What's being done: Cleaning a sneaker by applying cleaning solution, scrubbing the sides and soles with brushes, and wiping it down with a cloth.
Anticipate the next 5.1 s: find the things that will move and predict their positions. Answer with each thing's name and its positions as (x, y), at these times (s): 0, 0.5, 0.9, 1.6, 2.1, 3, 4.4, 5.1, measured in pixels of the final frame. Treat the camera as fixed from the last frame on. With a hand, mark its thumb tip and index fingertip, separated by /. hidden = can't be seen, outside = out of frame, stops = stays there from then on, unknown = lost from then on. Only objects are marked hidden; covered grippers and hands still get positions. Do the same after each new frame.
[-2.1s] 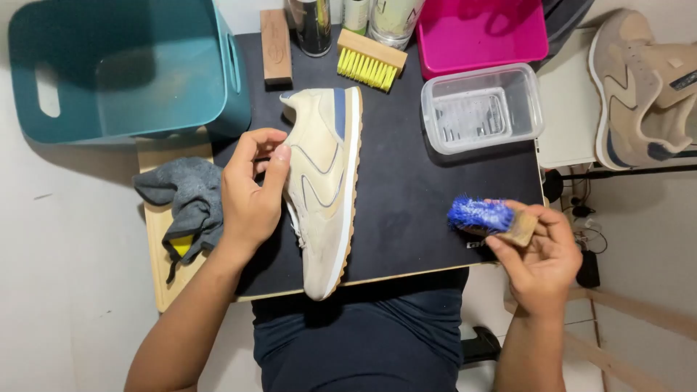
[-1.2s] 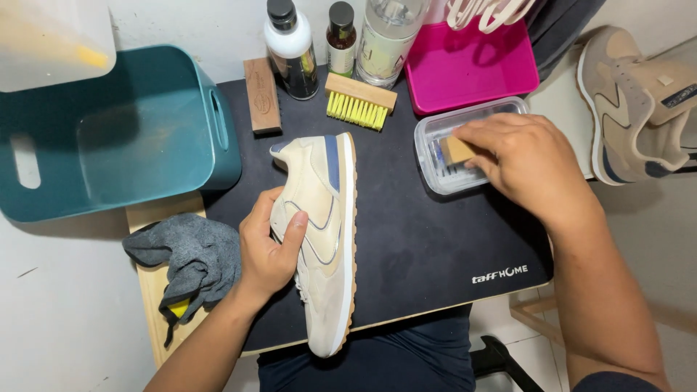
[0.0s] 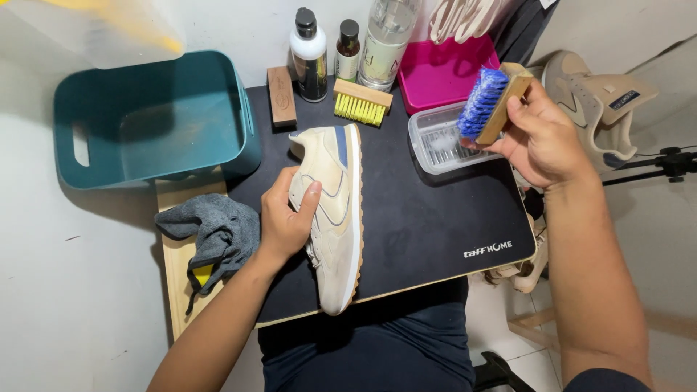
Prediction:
wooden brush with blue bristles: (495, 105) (483, 110) (510, 104) (515, 115) (528, 117) (498, 115) (356, 226) (336, 276)
left hand: (316, 186)/(313, 178) (316, 186)/(314, 180) (315, 185)/(307, 169) (328, 194)/(306, 167) (320, 189)/(316, 204) (335, 183)/(328, 198) stops
right hand: (508, 98)/(497, 69) (486, 108)/(487, 101) (550, 76)/(498, 85) (555, 96)/(517, 98) (567, 101)/(522, 102) (535, 96)/(489, 95) (345, 250)/(351, 208) (319, 317)/(317, 278)

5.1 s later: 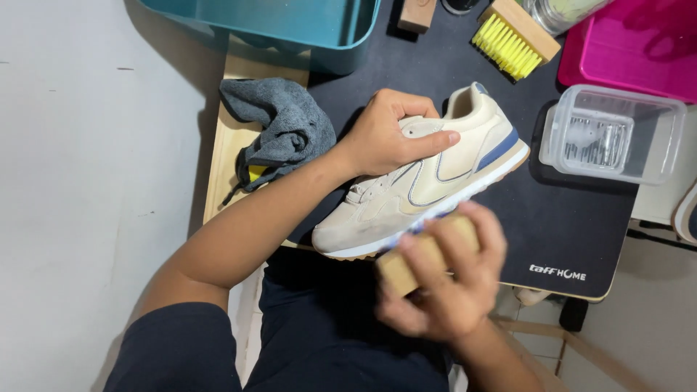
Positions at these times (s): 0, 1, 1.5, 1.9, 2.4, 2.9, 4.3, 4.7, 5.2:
wooden brush with blue bristles: (427, 250) (372, 264) (411, 256) (437, 245) (440, 243) (422, 254) (494, 186) (510, 175) (509, 173)
right hand: (389, 286)/(403, 242) (330, 287)/(335, 266) (355, 282)/(368, 259) (379, 271)/(394, 246) (392, 266)/(406, 244) (407, 291)/(404, 248) (471, 216)/(474, 175) (475, 211)/(483, 173) (466, 200)/(485, 162)

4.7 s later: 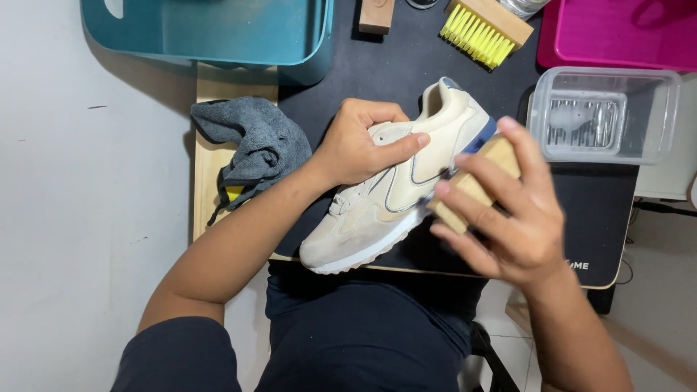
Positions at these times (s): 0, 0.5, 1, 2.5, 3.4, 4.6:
wooden brush with blue bristles: (475, 182) (473, 180) (520, 138) (540, 128) (404, 248) (371, 267)
left hand: (424, 137)/(407, 149) (426, 136)/(406, 149) (424, 137)/(405, 149) (423, 136)/(407, 148) (419, 139)/(400, 152) (413, 143)/(391, 155)
right hand: (442, 222)/(448, 181) (434, 211)/(448, 171) (461, 177)/(475, 145) (514, 157)/(520, 120) (388, 280)/(388, 238) (305, 305)/(295, 297)

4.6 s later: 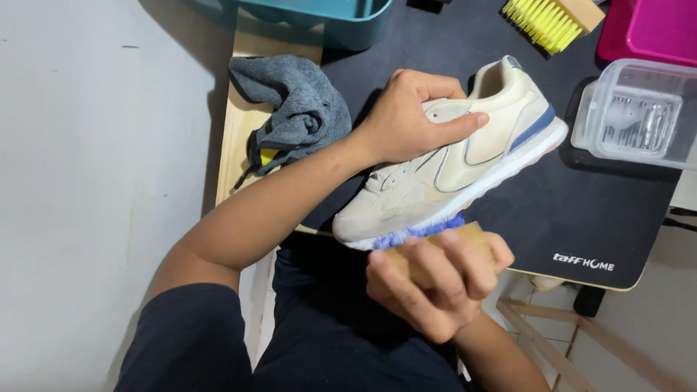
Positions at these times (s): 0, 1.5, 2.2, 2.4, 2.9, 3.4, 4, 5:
wooden brush with blue bristles: (429, 243) (395, 262) (388, 259) (453, 221) (481, 219) (497, 227) (366, 276) (393, 264)
right hand: (355, 276)/(344, 267) (335, 286)/(338, 277) (337, 284)/(335, 275) (392, 260)/(398, 246) (430, 239)/(438, 223) (426, 237)/(435, 229) (315, 295)/(313, 288) (336, 275)/(338, 265)

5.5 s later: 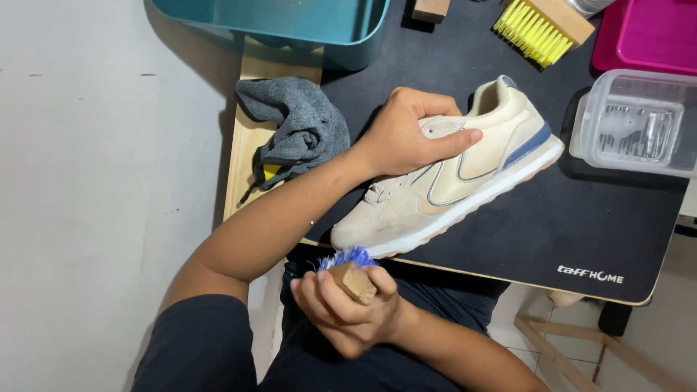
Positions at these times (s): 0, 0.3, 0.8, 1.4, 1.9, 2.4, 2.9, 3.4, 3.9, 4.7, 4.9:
wooden brush with blue bristles: (350, 273) (495, 223) (502, 221) (423, 258) (469, 242) (431, 255) (640, 256) (604, 252) (607, 243) stops
grey and yellow microfiber cloth: (295, 128) (295, 128) (295, 128) (295, 128) (295, 128) (295, 128) (295, 128) (317, 141) (267, 226) (578, 240) (562, 206)
left hand: (478, 134)/(452, 146) (484, 134)/(453, 143) (485, 134)/(457, 145) (486, 134)/(459, 146) (489, 134)/(461, 146) (486, 134)/(458, 145) (486, 133)/(476, 136) (358, 160)/(344, 114) (261, 291)/(225, 283) (428, 312)/(392, 251) (417, 276)/(393, 201)
right hand: (308, 285)/(308, 280) (455, 220)/(468, 214) (448, 223)/(460, 219) (383, 289)/(397, 270) (429, 263)/(444, 240) (380, 295)/(393, 281) outside/(652, 243) (595, 268)/(628, 245) (565, 329)/(604, 310) (662, 266)/(648, 231) (594, 182)/(600, 152)

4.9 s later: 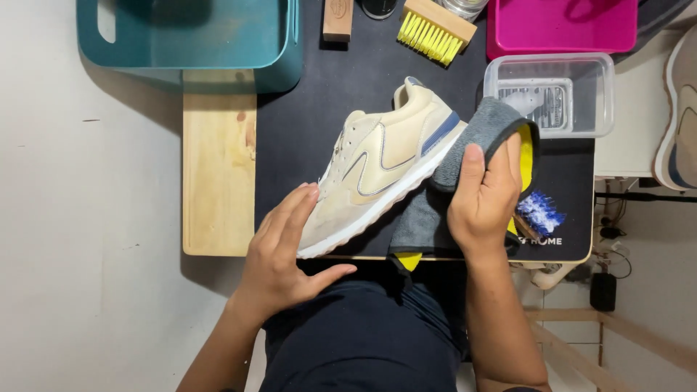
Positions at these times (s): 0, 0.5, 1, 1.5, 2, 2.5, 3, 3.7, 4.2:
grey and yellow microfiber cloth: (470, 180) (465, 177) (461, 194) (457, 178) (448, 194) (423, 214) (379, 243) (350, 262) (349, 270)
left hand: (356, 265)/(314, 197) (347, 232)/(324, 186) (346, 235)/(325, 189) (346, 235)/(327, 192) (348, 237)/(329, 193) (345, 242)/(329, 197) (310, 226)/(321, 195) (296, 226)/(300, 201) (300, 237)/(298, 205)
right hand: (478, 151)/(481, 126) (435, 182)/(438, 174) (512, 191)/(487, 208) (438, 147)/(446, 150) (403, 191)/(403, 197) (372, 224)/(374, 229) (307, 275)/(304, 262) (269, 294)/(272, 274) (267, 319)/(280, 315)

